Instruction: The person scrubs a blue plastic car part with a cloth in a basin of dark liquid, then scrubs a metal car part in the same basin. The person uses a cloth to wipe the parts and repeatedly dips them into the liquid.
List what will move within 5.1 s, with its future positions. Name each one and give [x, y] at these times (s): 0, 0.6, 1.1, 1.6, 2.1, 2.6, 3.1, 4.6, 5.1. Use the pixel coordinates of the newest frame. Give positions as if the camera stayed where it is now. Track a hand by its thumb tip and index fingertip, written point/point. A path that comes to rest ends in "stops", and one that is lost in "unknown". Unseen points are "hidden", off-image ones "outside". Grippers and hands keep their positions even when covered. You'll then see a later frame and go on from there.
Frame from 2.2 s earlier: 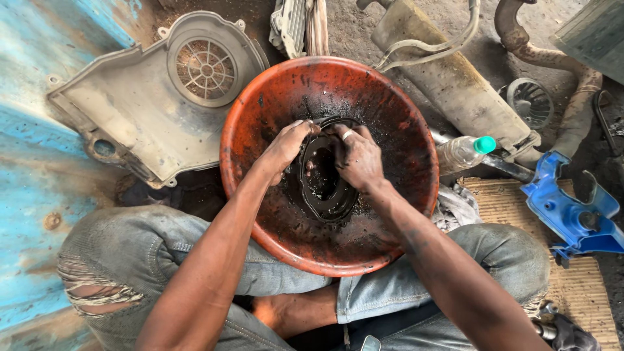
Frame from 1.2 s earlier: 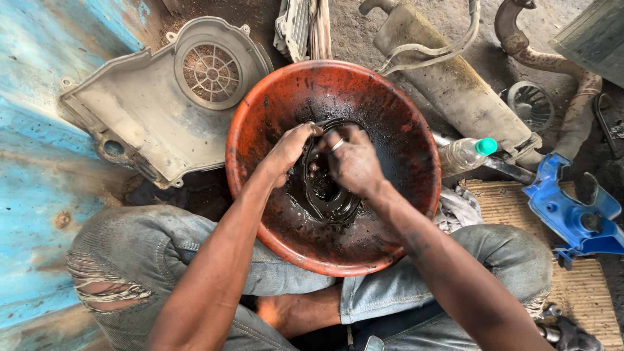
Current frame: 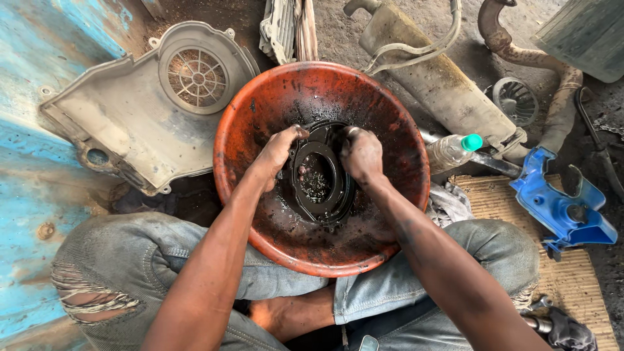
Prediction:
black oily metal part with round opening: [321, 175] [320, 178] [319, 182] [317, 178] [316, 178] [319, 178] [313, 172] [310, 165] [311, 163]
small dark scrubbing cloth: [345, 137] [337, 147] [344, 148] [340, 157] [347, 161] [350, 162] [349, 171] [344, 154] [354, 168]
left hand: [301, 129]/[311, 141] [298, 131]/[308, 142] [296, 133]/[308, 145] [296, 131]/[306, 141] [295, 132]/[304, 140] [296, 130]/[307, 142] [291, 127]/[301, 137] [289, 124]/[272, 131] [296, 129]/[282, 129]
right hand: [348, 145]/[342, 133] [345, 152]/[336, 140] [340, 156]/[344, 145] [349, 162]/[339, 152] [351, 171]/[348, 160] [352, 168]/[354, 170] [349, 178]/[360, 169] [342, 154]/[349, 152] [364, 184]/[362, 173]

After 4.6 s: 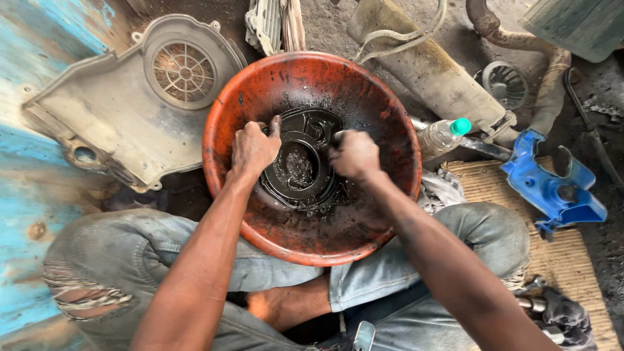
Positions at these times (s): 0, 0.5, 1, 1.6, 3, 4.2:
black oily metal part with round opening: [300, 159] [301, 156] [333, 162] [311, 166] [292, 129] [281, 130]
small dark scrubbing cloth: [334, 146] [346, 160] [389, 140] [353, 148] [315, 174] [289, 174]
left hand: [277, 118]/[261, 126] [284, 122]/[270, 123] [290, 187]/[311, 161] [283, 163]/[261, 119] [276, 103]/[254, 109] [268, 105]/[239, 111]
right hand: [333, 147]/[339, 144] [357, 176]/[355, 165] [394, 148]/[383, 143] [360, 160]/[356, 155] [318, 178]/[312, 175] [312, 187]/[292, 171]

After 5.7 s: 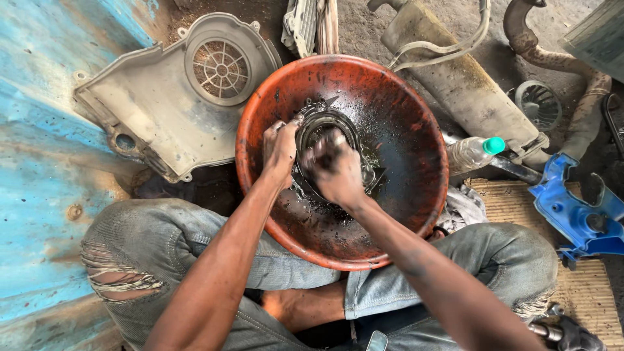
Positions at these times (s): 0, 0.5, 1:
small dark scrubbing cloth: [314, 156] [320, 157] [324, 172]
right hand: [314, 151]/[319, 143] [310, 152]/[321, 150] [323, 173]/[328, 166]

